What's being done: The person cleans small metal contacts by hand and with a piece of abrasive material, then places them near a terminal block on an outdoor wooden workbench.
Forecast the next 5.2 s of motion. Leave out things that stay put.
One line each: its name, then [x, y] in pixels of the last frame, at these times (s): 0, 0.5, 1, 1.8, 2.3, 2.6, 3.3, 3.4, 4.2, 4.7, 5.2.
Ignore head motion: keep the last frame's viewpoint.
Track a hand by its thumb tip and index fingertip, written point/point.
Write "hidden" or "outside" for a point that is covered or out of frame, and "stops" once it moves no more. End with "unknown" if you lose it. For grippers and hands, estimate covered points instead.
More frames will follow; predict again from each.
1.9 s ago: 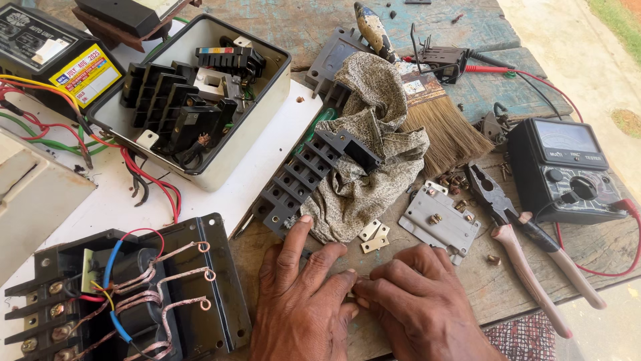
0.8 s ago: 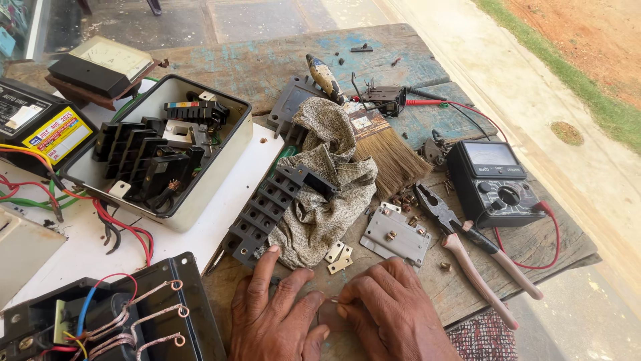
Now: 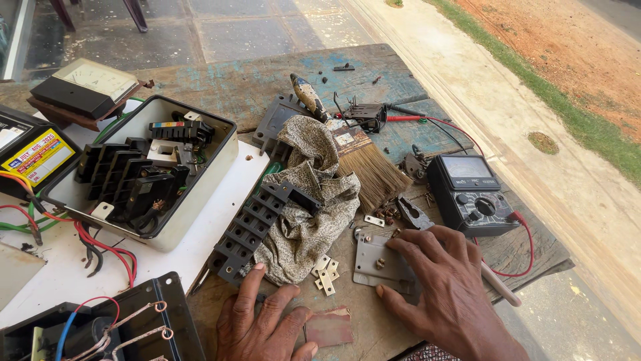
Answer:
small flat metal contact strip: [375, 221] [375, 221] [378, 228] [336, 321] [324, 324] [337, 326] [338, 329] [324, 323] [310, 325] [329, 328] [330, 322]
reddish sandpaper piece: [329, 328] [330, 328] [328, 330] [328, 324] [317, 319] [322, 325] [324, 325] [318, 318] [318, 323] [318, 325] [321, 319]
right hand: [386, 292]/[392, 240] [387, 236]/[380, 213] [378, 231]/[381, 226] [358, 322]/[352, 303] [339, 338]/[322, 317] [337, 340]/[325, 321] [332, 341]/[324, 326] [336, 335]/[327, 321] [328, 340]/[319, 319] [337, 341]/[327, 326] [334, 336]/[326, 319]

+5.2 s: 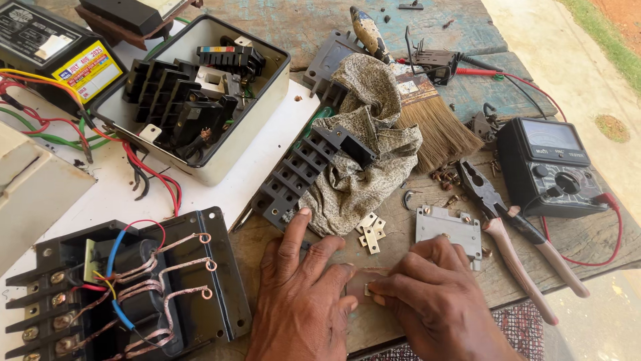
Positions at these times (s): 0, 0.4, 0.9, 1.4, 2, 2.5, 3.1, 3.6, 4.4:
small flat metal contact strip: [370, 289] [356, 288] [344, 291] [375, 298] [341, 289] [373, 298] [364, 285] [357, 281] [356, 288]
right hand: [378, 304]/[371, 285] [374, 302]/[369, 286] [376, 311]/[367, 292] [381, 307]/[368, 293] [376, 310]/[366, 293] [370, 310]/[365, 291] [379, 298]/[370, 277] [374, 299]/[365, 273] [369, 302]/[362, 281]

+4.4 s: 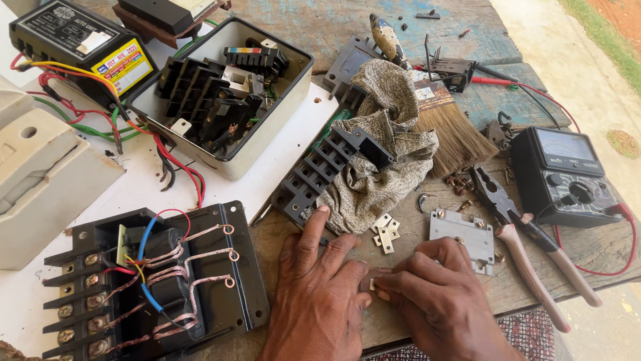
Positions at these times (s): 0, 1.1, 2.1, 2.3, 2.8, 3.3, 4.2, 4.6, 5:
small flat metal contact strip: [375, 284] [372, 285] [373, 287] [378, 280] [377, 277] [377, 278] [359, 288] [372, 285] [391, 295]
reddish sandpaper piece: [372, 281] [374, 276] [372, 278] [370, 283] [369, 283] [369, 282] [368, 277] [374, 276] [380, 293]
right hand: [387, 298]/[381, 277] [388, 301]/[383, 278] [402, 312]/[381, 279] [402, 296]/[381, 269] [404, 304]/[384, 277] [403, 299]/[387, 274] [395, 311]/[381, 288] [397, 306]/[383, 282] [405, 305]/[394, 286]

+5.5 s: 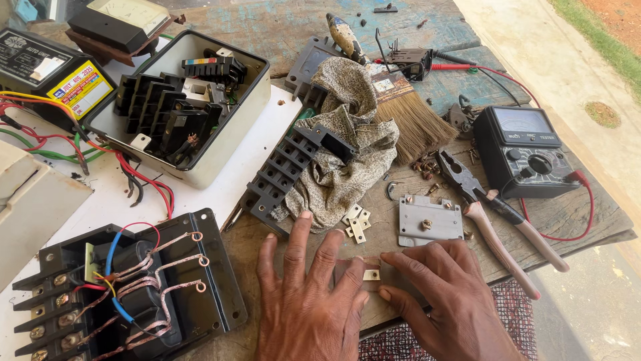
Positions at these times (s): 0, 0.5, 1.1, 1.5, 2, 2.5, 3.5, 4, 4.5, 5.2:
small flat metal contact strip: [371, 275] [371, 289] [353, 288] [346, 283] [342, 277] [336, 280] [333, 277] [330, 270] [333, 270] [341, 285]
reddish sandpaper piece: [363, 271] [390, 284] [393, 285] [382, 291] [353, 284] [346, 289] [341, 283] [337, 279] [341, 281] [384, 275]
left hand: [366, 299]/[356, 268] [361, 301]/[359, 286] [339, 298]/[341, 268] [339, 288]/[345, 277] [339, 287]/[344, 282] [331, 289]/[334, 282] [334, 286]/[337, 287] [338, 285]/[343, 286] [333, 282]/[338, 285] [329, 285]/[336, 280]
right hand: [389, 294]/[388, 259] [381, 301]/[385, 270] [402, 293]/[395, 279] [375, 296]/[371, 278] [356, 297]/[348, 267] [353, 303]/[348, 270] [349, 307]/[345, 272] [349, 307]/[341, 275] [349, 305]/[341, 273] [392, 292]/[395, 254]

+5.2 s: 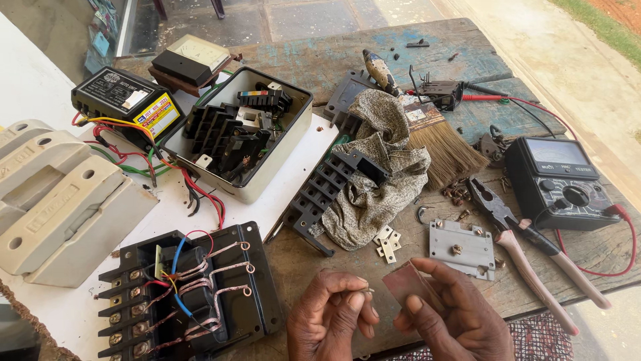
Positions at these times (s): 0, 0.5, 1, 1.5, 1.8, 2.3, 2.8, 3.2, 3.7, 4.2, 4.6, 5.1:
reddish sandpaper piece: [409, 287] [403, 298] [402, 286] [385, 293] [366, 288] [374, 283] [392, 278] [410, 258] [404, 259] [398, 264] [384, 252] [389, 259]
left hand: [357, 291]/[363, 286] [377, 304]/[387, 296] [373, 300]/[372, 282] [366, 297]/[359, 275] [358, 297]/[349, 263] [364, 291]/[346, 259] [374, 283]/[357, 254] [390, 281]/[374, 251] [361, 262]/[344, 239] [350, 265]/[336, 251] [376, 274]/[363, 250] [387, 272]/[377, 252]
right hand: [417, 303]/[420, 268] [403, 302]/[392, 287] [408, 292]/[399, 277] [391, 304]/[395, 290] [374, 310]/[373, 284] [386, 310]/[379, 283] [401, 298]/[393, 270] [419, 290]/[420, 267] [410, 281]/[410, 261] [398, 273]/[400, 254] [395, 289]/[392, 264] [401, 301]/[398, 270]

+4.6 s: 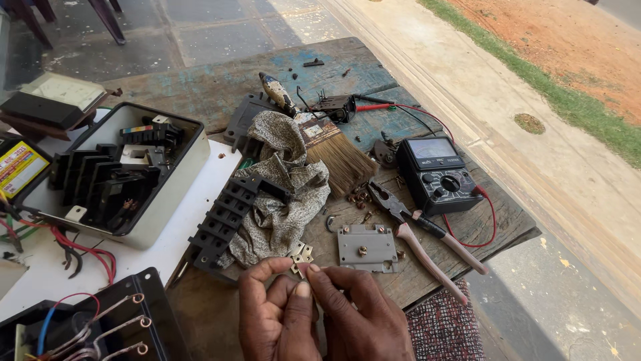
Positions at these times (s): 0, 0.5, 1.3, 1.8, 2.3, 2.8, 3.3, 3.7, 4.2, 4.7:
small flat metal contact strip: hidden hidden [303, 305] [303, 309] [314, 314] [321, 324] [316, 327] [312, 328] [306, 329] [342, 290]
reddish sandpaper piece: [304, 272] [310, 278] [364, 292] [354, 304] [349, 316] [349, 295] [360, 302] [344, 321] [361, 295] [374, 265]
left hand: [303, 294]/[289, 271] [310, 292]/[299, 272] [293, 312]/[303, 284] [298, 315]/[306, 287] [303, 324]/[307, 289] [305, 326]/[305, 300] [310, 332]/[299, 297] [313, 336]/[290, 297] [299, 335]/[283, 305] [331, 289]/[328, 272]
right hand: [319, 308]/[312, 283] [326, 320]/[317, 289] [388, 289]/[362, 291] [377, 312]/[354, 294] [344, 323]/[341, 296] [333, 309]/[334, 303] [354, 298]/[355, 282] [333, 318]/[338, 309] [345, 292]/[350, 291] [361, 292]/[362, 277]

